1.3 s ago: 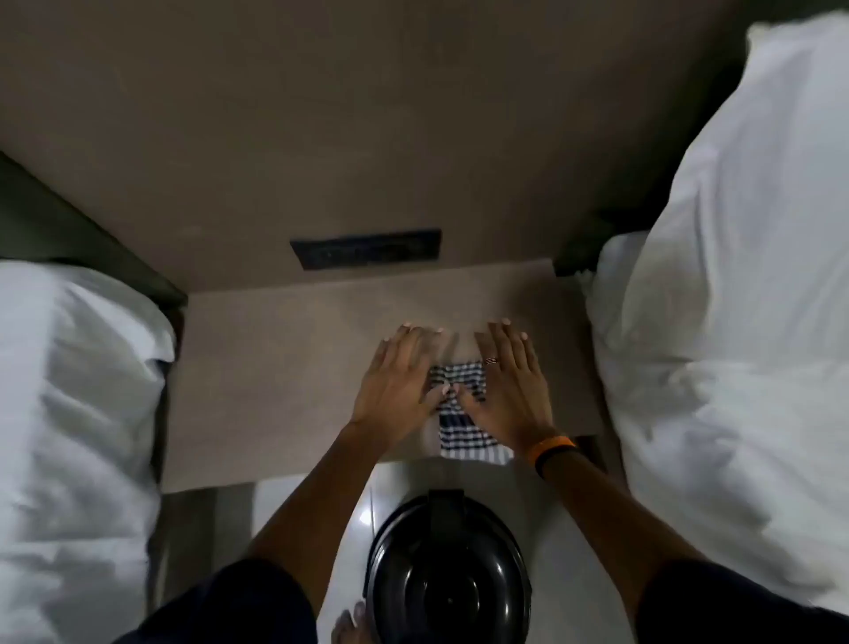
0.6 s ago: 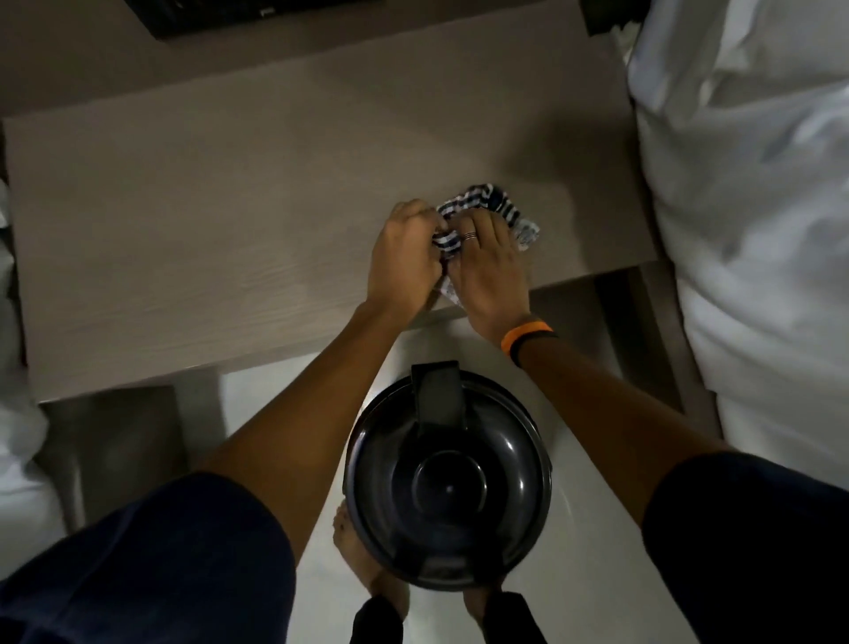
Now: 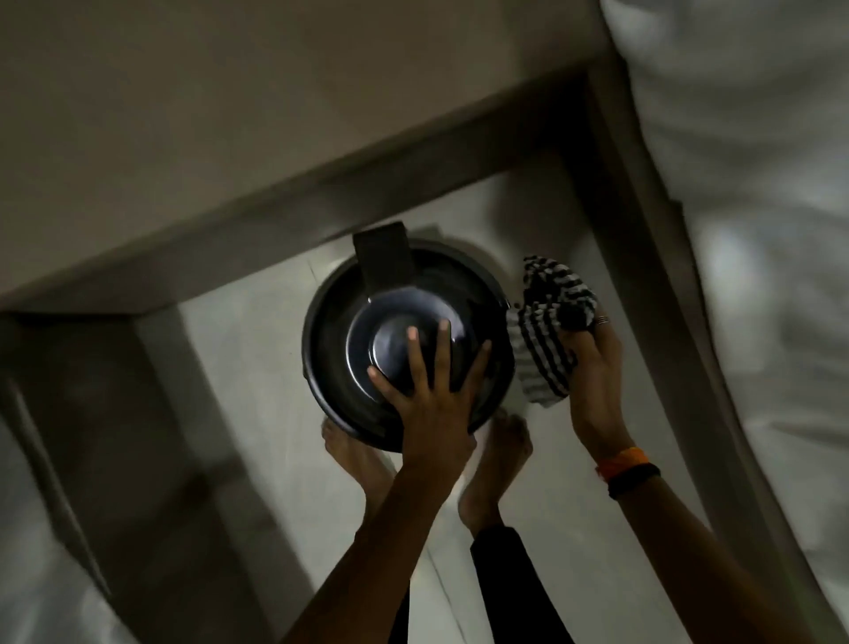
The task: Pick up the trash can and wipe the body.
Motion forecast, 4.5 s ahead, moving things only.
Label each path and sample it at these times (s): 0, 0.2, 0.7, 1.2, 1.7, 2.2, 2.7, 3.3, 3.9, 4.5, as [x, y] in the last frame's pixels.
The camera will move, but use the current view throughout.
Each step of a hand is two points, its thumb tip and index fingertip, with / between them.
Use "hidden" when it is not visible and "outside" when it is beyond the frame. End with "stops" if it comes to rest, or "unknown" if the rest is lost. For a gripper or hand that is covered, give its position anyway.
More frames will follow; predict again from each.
black and white checkered rag: [548, 325] [578, 342] [389, 306] [376, 323] [379, 309] [367, 329] [377, 343] [451, 311] [458, 310] [423, 350]
pedal trash can with black lid: [407, 343] [401, 337] [377, 320] [360, 317] [354, 337] [360, 357] [370, 367] [380, 377] [393, 336] [377, 368]
left hand: [486, 434]/[478, 340] [465, 430]/[449, 326] [391, 388]/[298, 300] [377, 381]/[286, 312] [393, 400]/[298, 302] [400, 432]/[316, 345] [400, 450]/[326, 381] [420, 484]/[371, 395] [443, 407]/[385, 309] [403, 343]/[327, 286]
right hand: [567, 327]/[555, 308] [594, 351]/[585, 330] [384, 336]/[382, 297] [387, 344]/[376, 305] [375, 310]/[366, 283] [378, 328]/[367, 300] [378, 357]/[359, 330] [462, 290]/[450, 303] [470, 297]/[466, 284] [432, 338]/[422, 319]

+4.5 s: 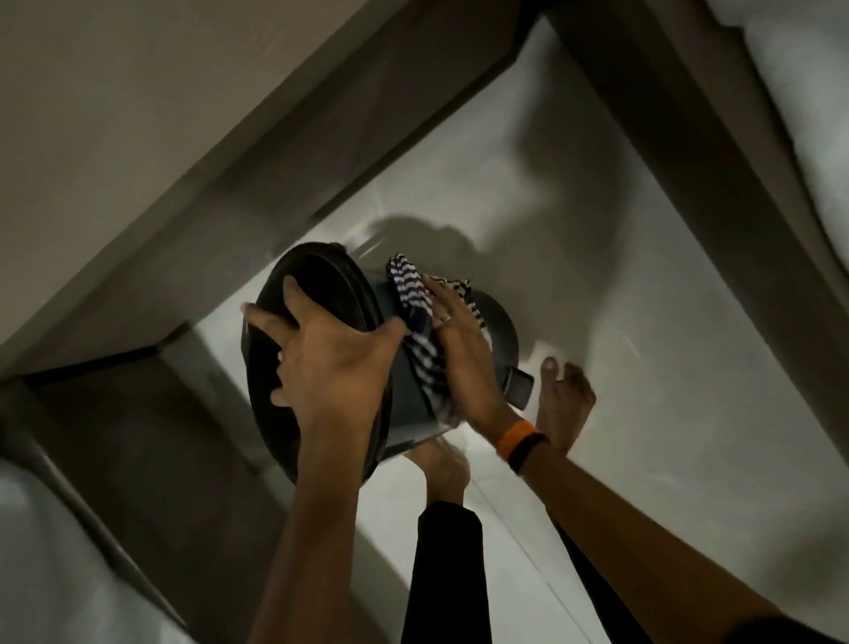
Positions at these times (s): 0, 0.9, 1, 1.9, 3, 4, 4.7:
black and white checkered rag: [422, 325] [440, 282] [443, 276] [493, 245] [439, 203] [526, 233] [517, 182]
pedal trash can with black lid: [371, 359] [394, 313] [388, 301] [376, 298] [362, 276] [371, 290] [416, 296]
left hand: [397, 321]/[294, 275] [438, 354]/[368, 243] [431, 317]/[354, 229] [396, 317]/[297, 220] [426, 298]/[320, 194] [469, 325]/[367, 227] [547, 329]/[488, 253]

